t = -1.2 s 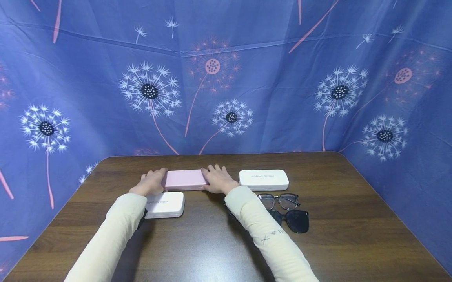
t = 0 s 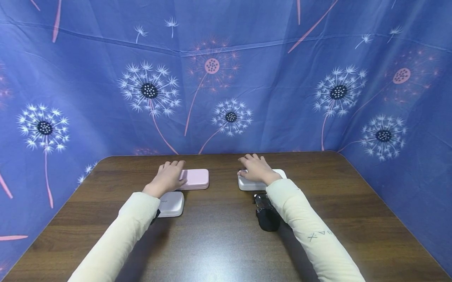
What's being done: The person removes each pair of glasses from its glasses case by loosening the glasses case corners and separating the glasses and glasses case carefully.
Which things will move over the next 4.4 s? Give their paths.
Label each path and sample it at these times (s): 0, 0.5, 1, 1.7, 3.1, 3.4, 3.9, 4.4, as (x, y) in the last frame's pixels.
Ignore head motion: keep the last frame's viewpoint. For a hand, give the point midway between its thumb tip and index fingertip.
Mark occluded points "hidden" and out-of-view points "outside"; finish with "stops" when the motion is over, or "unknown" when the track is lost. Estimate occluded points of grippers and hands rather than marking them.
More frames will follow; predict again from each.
white glasses case: (262, 181) (262, 181) (262, 181) (262, 181) (263, 179) (262, 179) (258, 178) (250, 179)
left hand: (188, 172) (212, 178) (232, 182) (242, 182) (247, 181) (245, 181) (242, 179) (232, 181)
right hand: (242, 167) (261, 169) (275, 173) (283, 180) unknown

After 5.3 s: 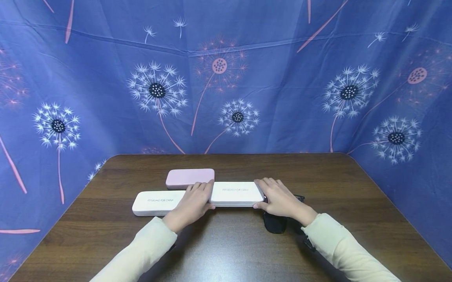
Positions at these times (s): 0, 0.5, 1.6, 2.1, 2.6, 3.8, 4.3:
white glasses case: (236, 193) (231, 202) (228, 208) stops
left hand: (218, 195) (212, 204) (208, 210) stops
right hand: (258, 195) (254, 204) (250, 211) stops

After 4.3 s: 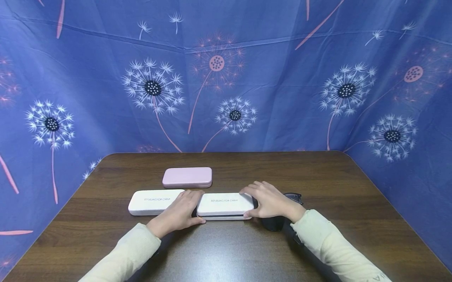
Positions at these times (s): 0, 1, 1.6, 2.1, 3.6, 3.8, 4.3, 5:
right hand: (246, 207) (246, 201) (245, 199) (246, 195) (246, 183) (242, 187) (237, 198) (233, 208)

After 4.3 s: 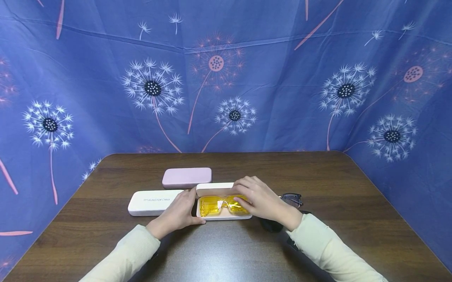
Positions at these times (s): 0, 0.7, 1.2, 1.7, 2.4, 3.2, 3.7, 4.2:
right hand: (237, 198) (233, 208) stops

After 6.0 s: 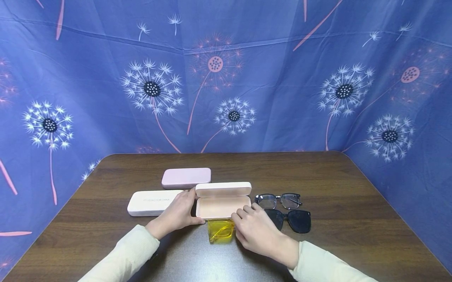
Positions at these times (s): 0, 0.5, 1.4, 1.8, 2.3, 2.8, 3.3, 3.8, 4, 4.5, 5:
right hand: (242, 228) (240, 234) (240, 231) (241, 229) (241, 212) (248, 192) (248, 182) (246, 184) (245, 185) stops

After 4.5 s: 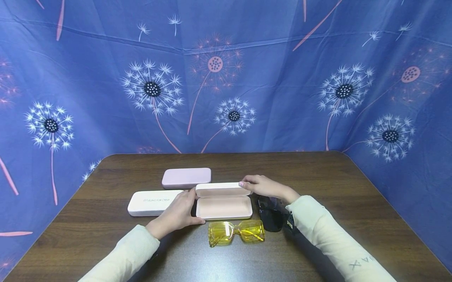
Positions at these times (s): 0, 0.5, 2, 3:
right hand: (244, 186) (244, 188) (244, 200) (244, 209)

